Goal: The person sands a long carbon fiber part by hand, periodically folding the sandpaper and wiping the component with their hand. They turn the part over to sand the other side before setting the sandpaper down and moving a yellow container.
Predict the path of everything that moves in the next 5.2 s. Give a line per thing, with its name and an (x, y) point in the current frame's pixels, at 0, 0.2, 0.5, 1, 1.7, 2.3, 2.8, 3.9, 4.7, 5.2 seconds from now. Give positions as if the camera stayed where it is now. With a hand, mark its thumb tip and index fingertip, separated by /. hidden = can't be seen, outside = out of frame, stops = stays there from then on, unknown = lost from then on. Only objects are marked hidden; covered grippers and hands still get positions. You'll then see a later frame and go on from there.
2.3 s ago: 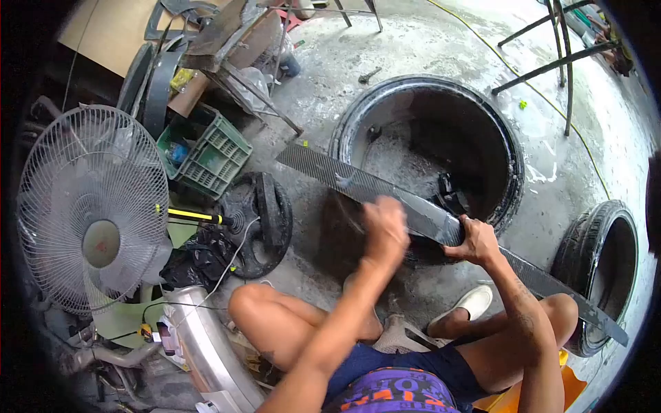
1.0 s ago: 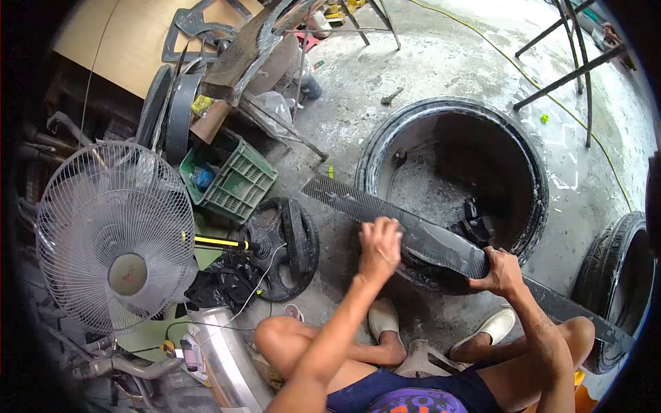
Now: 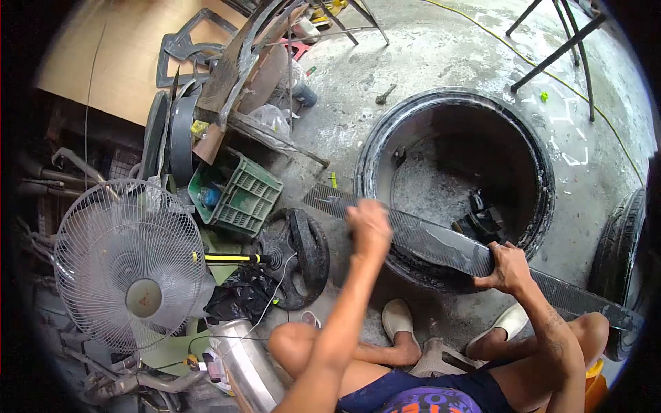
long carbon fiber strip: (470, 256) (472, 258) (478, 260) (496, 267) (520, 289) (509, 275) (522, 281) (488, 257) (512, 281) (517, 282)
black sandpaper sheet: hidden hidden hidden (468, 265) (497, 266) (539, 242) (559, 228) (546, 259) (541, 279) (544, 276)
small gray sanding pad: hidden hidden hidden hidden (450, 262) (330, 191) (520, 267) hidden hidden hidden
pedestal fan with wire cage: (130, 266) (130, 266) (130, 266) (130, 266) (130, 266) (130, 266) (130, 266) (142, 252) (134, 253) (134, 256)
left hand: (383, 211)/(380, 206) (376, 209)/(375, 204) (423, 227)/(423, 223) (470, 267)/(465, 252) (445, 256)/(451, 247) (332, 198)/(327, 188) (515, 281)/(517, 257) (111, 351)/(112, 347) stops
right hand: (475, 282)/(491, 251) (474, 284)/(490, 253) (476, 282)/(489, 251) (474, 287)/(489, 242) (484, 282)/(491, 268) (535, 242)/(534, 242) (556, 226)/(549, 216) (538, 276)/(540, 273) (526, 302)/(536, 285) (528, 294)/(536, 289)

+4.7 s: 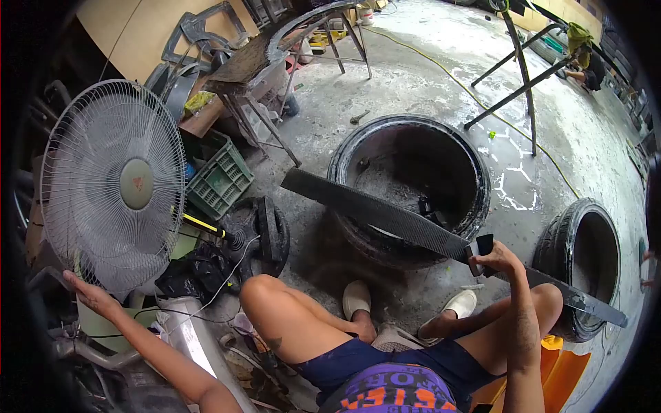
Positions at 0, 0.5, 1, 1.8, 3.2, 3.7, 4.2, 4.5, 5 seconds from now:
long carbon fiber strip: (458, 249) (461, 249) (461, 248) (450, 239) (459, 247) (455, 245) (446, 256) (443, 263) (440, 269)
black sandpaper sheet: (482, 246) (484, 243) (483, 241) (484, 240) (489, 232) (444, 231) (471, 231) (467, 236) (469, 236)
small gray sanding pad: hidden hidden hidden hidden (466, 237) (426, 240) (425, 277) (422, 288) (425, 288)
pedestal fan with wire cage: (116, 186) (115, 188) (116, 187) (112, 189) (116, 210) stops
left hand: (68, 274)/(67, 272) (65, 276)/(63, 273) (54, 277)/(49, 265) (53, 266)/(51, 261) (466, 251)/(466, 241) (433, 233)/(431, 230) (431, 281)/(429, 264) (426, 293)/(425, 279) (425, 295)/(425, 281)
right hand: (472, 262)/(479, 254) (473, 256)/(479, 256) (472, 255)/(480, 257) (475, 254)/(482, 250) (478, 241)/(484, 245) (431, 240)/(430, 239) (458, 246)/(469, 229) (455, 255)/(467, 232) (456, 256)/(467, 235)

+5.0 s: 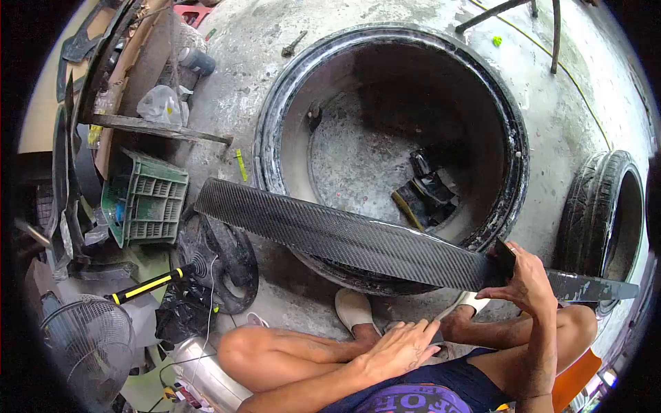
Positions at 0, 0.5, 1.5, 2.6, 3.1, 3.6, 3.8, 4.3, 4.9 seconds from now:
long carbon fiber strip: (454, 268) (455, 271) (449, 265) (476, 261) (498, 257) stops
black sandpaper sheet: (503, 258) (505, 258) (507, 258) (531, 260) (468, 359) (427, 369) (436, 366) (406, 349) (420, 375)
small gray sanding pad: (435, 336) (437, 337) (439, 347) (456, 344) (430, 369) (395, 388) (376, 362) (403, 357) (415, 389)
left hand: (435, 348)/(435, 322) (437, 349)/(436, 322) (439, 362)/(440, 332) (461, 354)/(469, 323) (448, 360)/(448, 314) (396, 379)/(401, 342) (346, 368)/(368, 327) (395, 344)/(396, 321) (395, 401)/(413, 334)
right hand: (481, 297)/(499, 253) (483, 295)/(499, 251) (489, 295)/(496, 255) (521, 264)/(512, 245) (481, 348)/(461, 340) (454, 367)/(448, 352) (466, 366)/(459, 351) (422, 381)/(422, 372) (461, 373)/(457, 351)

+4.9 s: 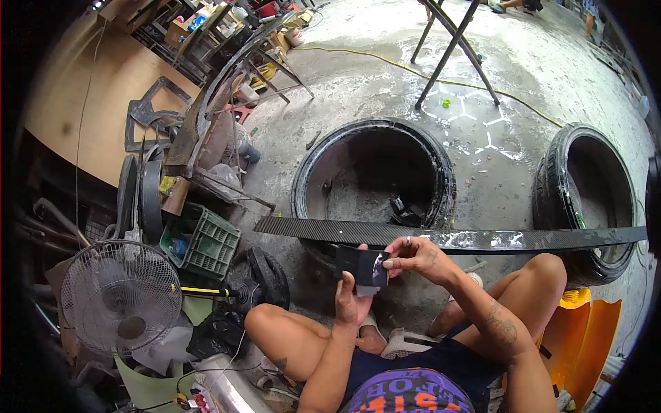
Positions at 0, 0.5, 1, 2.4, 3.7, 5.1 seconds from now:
long carbon fiber strip: (450, 240) (450, 240) (450, 240) (445, 238) (435, 249) (428, 249)
black sandpaper sheet: (362, 266) (363, 270) (363, 271) (336, 271) hidden hidden
small gray sanding pad: (367, 287) (370, 287) (371, 291) (346, 257) hidden hidden
left hand: (343, 270)/(358, 247) (348, 268)/(369, 247) (350, 264)/(373, 253) (346, 266)/(346, 256) (388, 241)/(380, 243) (375, 235)/(370, 240)
right hand: (388, 264)/(385, 255) (386, 267)/(384, 256) (386, 269)/(375, 254) (441, 258)/(450, 229) (431, 262)/(443, 239) (443, 225)/(459, 241)

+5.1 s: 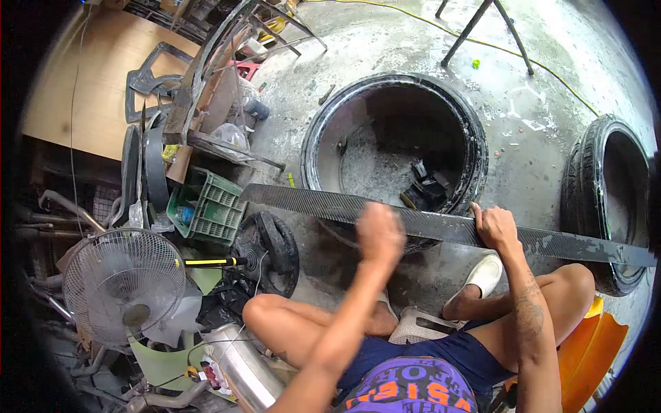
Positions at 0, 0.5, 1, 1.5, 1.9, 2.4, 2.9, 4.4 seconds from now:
long carbon fiber strip: (452, 228) (457, 222) (461, 218) (468, 221) (468, 220) (462, 220) (463, 220) (504, 228)
left hand: (396, 212)/(390, 217) (369, 198)/(356, 199) (404, 192)/(395, 195) (459, 210)/(451, 213) (362, 184)/(351, 189) (356, 179)/(354, 187) (371, 183)/(363, 189) (425, 175)/(430, 184)
right hand: (473, 206)/(488, 226) (461, 197)/(476, 215) (480, 197)/(489, 217) (479, 197)/(487, 217) (479, 198)/(486, 217) (481, 198)/(488, 219) (480, 197)/(487, 217) (438, 220)/(446, 209)

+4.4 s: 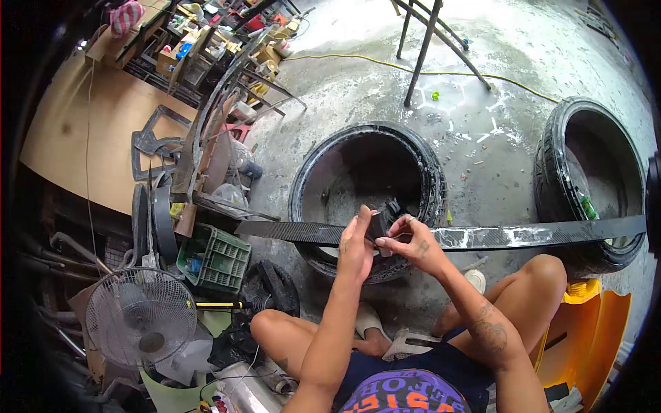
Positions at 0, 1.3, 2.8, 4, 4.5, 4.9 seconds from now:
long carbon fiber strip: (446, 239) (445, 240) (419, 241) (415, 242) (412, 242) (427, 240)
left hand: (362, 208)/(375, 215) (362, 215)/(359, 224) (385, 215)/(382, 219) (319, 218)/(319, 224) (322, 219)/(322, 226) (366, 225)/(365, 233)
right hand: (380, 241)/(392, 232) (446, 259)/(455, 232) (449, 255)/(452, 227) stops

